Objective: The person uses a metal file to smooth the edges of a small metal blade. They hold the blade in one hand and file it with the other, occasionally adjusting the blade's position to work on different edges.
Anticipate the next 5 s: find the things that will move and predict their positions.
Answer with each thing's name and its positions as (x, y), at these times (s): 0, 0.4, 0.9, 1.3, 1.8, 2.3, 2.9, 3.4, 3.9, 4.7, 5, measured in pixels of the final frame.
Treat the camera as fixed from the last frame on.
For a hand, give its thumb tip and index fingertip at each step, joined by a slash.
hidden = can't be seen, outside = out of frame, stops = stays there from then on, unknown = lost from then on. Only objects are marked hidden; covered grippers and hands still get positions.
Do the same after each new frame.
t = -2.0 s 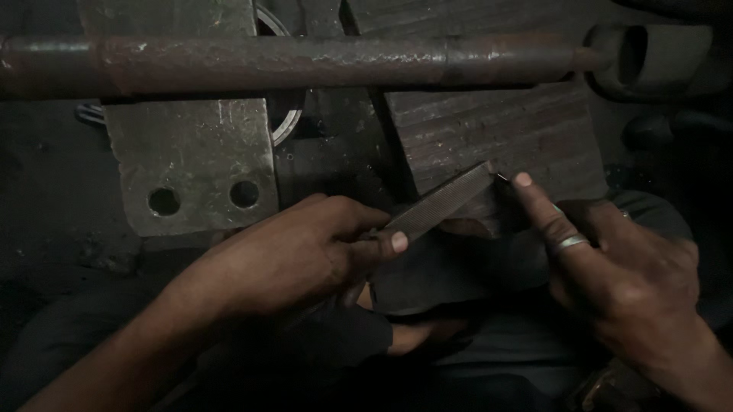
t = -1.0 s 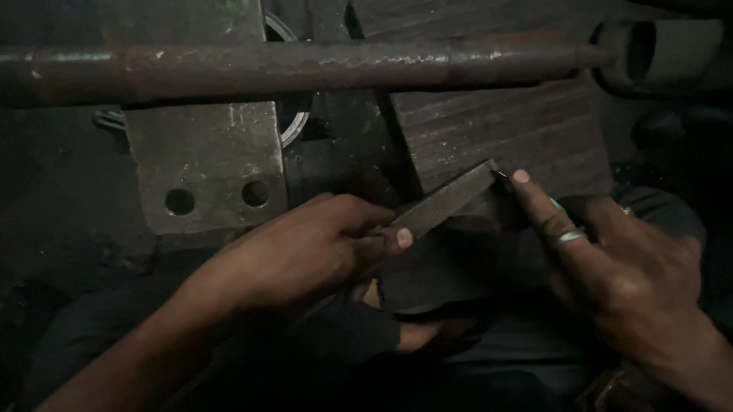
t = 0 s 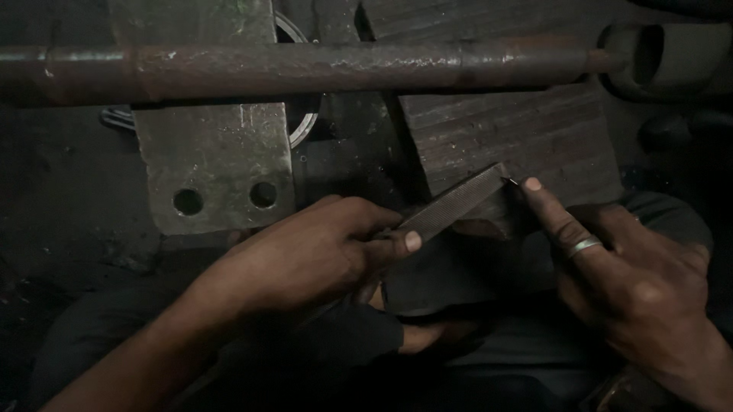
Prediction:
green utility knife: (564, 214) (564, 212) (561, 211) (550, 206) (561, 215) (557, 208) (560, 209) (555, 208) (550, 204) (560, 212) (552, 209)
left hand: (415, 243)/(383, 278) (425, 240)/(381, 282) (426, 241)/(381, 282) (420, 238)/(382, 278) (427, 240)/(382, 282) (419, 236)/(379, 276) (421, 234)/(401, 249) (421, 240)/(393, 261) (422, 236)/(387, 273) (418, 236)/(396, 252) (410, 235)/(390, 260)
right hand: (567, 254)/(530, 199) (562, 261)/(533, 203) (557, 257)/(525, 194) (560, 237)/(524, 194) (548, 242)/(521, 190) (556, 254)/(525, 195) (541, 261)/(528, 197) (537, 252)/(521, 191) (547, 248)/(518, 196) (552, 264)/(523, 199) (554, 261)/(523, 199)

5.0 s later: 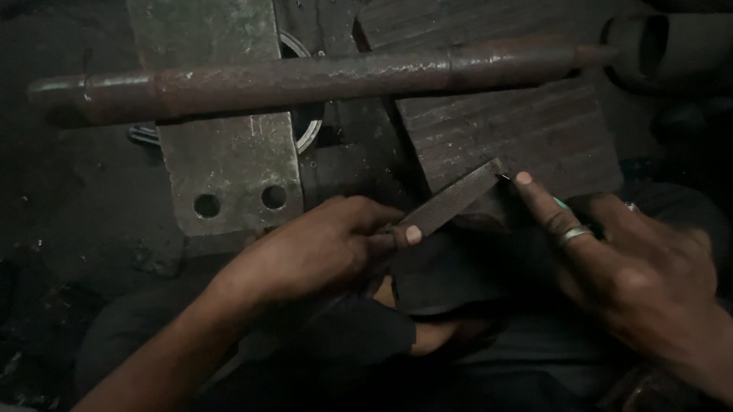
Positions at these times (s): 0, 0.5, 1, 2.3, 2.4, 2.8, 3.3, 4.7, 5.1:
green utility knife: (561, 205) (562, 208) (563, 209) (558, 208) (557, 209) (548, 204) (546, 199) (538, 201) (555, 209)
left hand: (416, 234)/(400, 258) (429, 234)/(407, 257) (418, 236)/(402, 260) (421, 234)/(395, 248) (431, 235)/(405, 260) (421, 237)/(407, 249) (419, 237)/(403, 249) (424, 230)/(400, 245) (425, 232)/(403, 251)
right hand: (567, 257)/(530, 196) (554, 258)/(526, 197) (556, 267)/(526, 198) (566, 261)/(524, 203) (563, 262)/(521, 200) (553, 248)/(517, 193) (546, 248)/(510, 189) (554, 232)/(509, 197) (548, 246)/(513, 193)

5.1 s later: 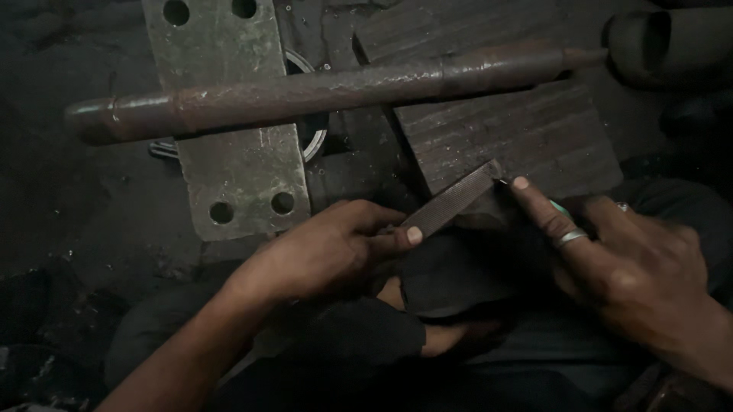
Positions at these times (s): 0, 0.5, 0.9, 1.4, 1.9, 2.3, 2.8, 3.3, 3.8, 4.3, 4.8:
flat metal file: (436, 211) (436, 210) (436, 210) (436, 210) (436, 211) (435, 211) (438, 211) (439, 210) (440, 200) (428, 213) (427, 223)
green utility knife: (559, 208) (559, 208) (560, 207) (561, 207) (552, 204) (545, 201) (549, 200) (555, 203) (585, 225) (602, 241) (587, 236)
left hand: (425, 234)/(407, 253) (430, 230)/(407, 254) (427, 234)/(401, 257) (422, 232)/(401, 269) (431, 226)/(411, 231) (436, 226)/(414, 226) (420, 233)/(403, 244) (422, 233)/(409, 266) (404, 262)/(391, 236) (396, 278)/(385, 252) (415, 271)/(389, 283)
right hand: (555, 246)/(515, 193) (559, 245)/(523, 198) (561, 248)/(519, 194) (548, 250)/(519, 193) (570, 242)/(522, 196) (547, 242)/(515, 195) (554, 249)/(511, 191) (560, 255)/(513, 192) (595, 252)/(571, 205) (597, 242)/(591, 207) (578, 245)/(573, 198)

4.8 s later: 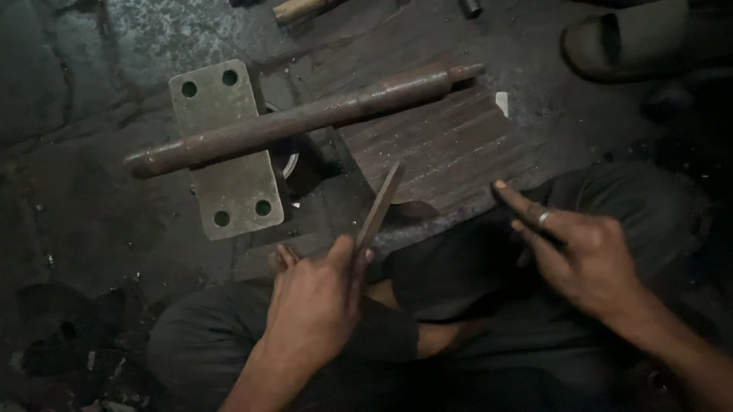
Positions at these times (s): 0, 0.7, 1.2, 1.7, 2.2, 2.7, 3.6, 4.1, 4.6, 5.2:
flat metal file: (373, 221) (384, 220) (402, 220) (404, 216) stops
green utility knife: (527, 222) (527, 219) (496, 217) (506, 211) (485, 227) (496, 213) (485, 216) (488, 208) (481, 212) (477, 217)
left hand: (364, 259)/(348, 272) (377, 255)/(361, 267) (395, 247)/(387, 267) (400, 244)/(386, 263) (400, 244)/(382, 260) (401, 242)/(385, 258) stops
right hand: (523, 232)/(506, 189) (525, 228)/(512, 186) (503, 232)/(497, 192) (502, 232)/(501, 191) (491, 236)/(490, 195) (498, 225)/(501, 183) (487, 228)/(484, 188) (486, 224)/(483, 188) (478, 230)/(475, 191) (479, 228)/(478, 189)

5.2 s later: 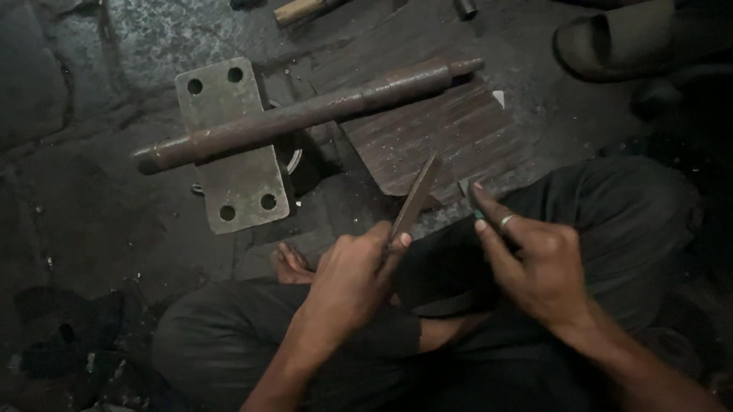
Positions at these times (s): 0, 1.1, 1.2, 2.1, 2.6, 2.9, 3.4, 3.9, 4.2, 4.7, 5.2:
green utility knife: (479, 215) (467, 212) (483, 194) (471, 199) (467, 197) (474, 189) (476, 184) (481, 174) (532, 172) (607, 214) (639, 239)
right hand: (481, 227)/(479, 188) (473, 216)/(466, 175) (480, 206)/(475, 169) (475, 206)/(471, 165) (472, 201)/(467, 162) (477, 198)/(472, 161) (477, 195)/(472, 158) (483, 185)/(482, 147) (530, 176)/(524, 137) (616, 230)/(599, 190) (644, 257)/(654, 207)

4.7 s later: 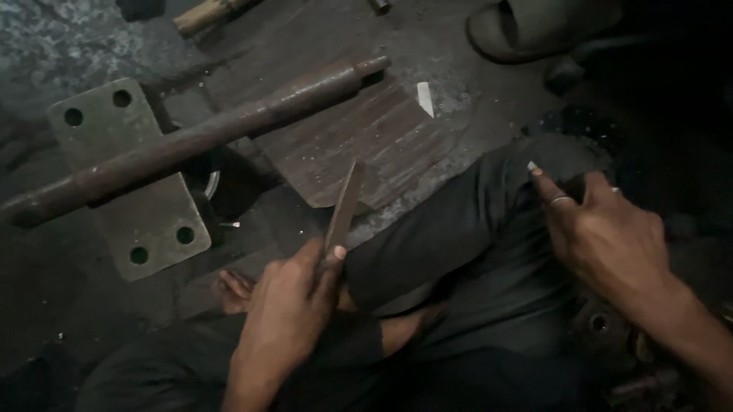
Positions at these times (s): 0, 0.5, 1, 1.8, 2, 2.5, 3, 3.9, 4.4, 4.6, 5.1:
flat metal file: (340, 225) (340, 226) (317, 231) (310, 232) (323, 230) (317, 230) (310, 233) (325, 237) (323, 233) (324, 232) (290, 289)
green utility knife: (545, 195) (579, 215) (633, 224) (532, 219) (487, 262) (433, 388) hidden hidden hidden hidden hidden
left hand: (344, 246)/(330, 269) (345, 247)/(333, 268) (323, 249)/(312, 268) (320, 244)/(304, 255) (330, 243)/(317, 266) (322, 244)/(319, 259) (314, 244)/(311, 270) (326, 248)/(326, 276) (322, 250)/(318, 270) (316, 246)/(313, 242) (309, 252)/(319, 264)
right hand: (555, 210)/(535, 172) (584, 231)/(588, 182) (640, 210)/(621, 224) (559, 245)/(535, 228) (530, 284)/(502, 255) (477, 374)/(436, 362) (506, 403)/(468, 394) (481, 167)/(471, 162) (435, 129)/(437, 109) (441, 127)/(443, 104) (436, 131)/(445, 107)

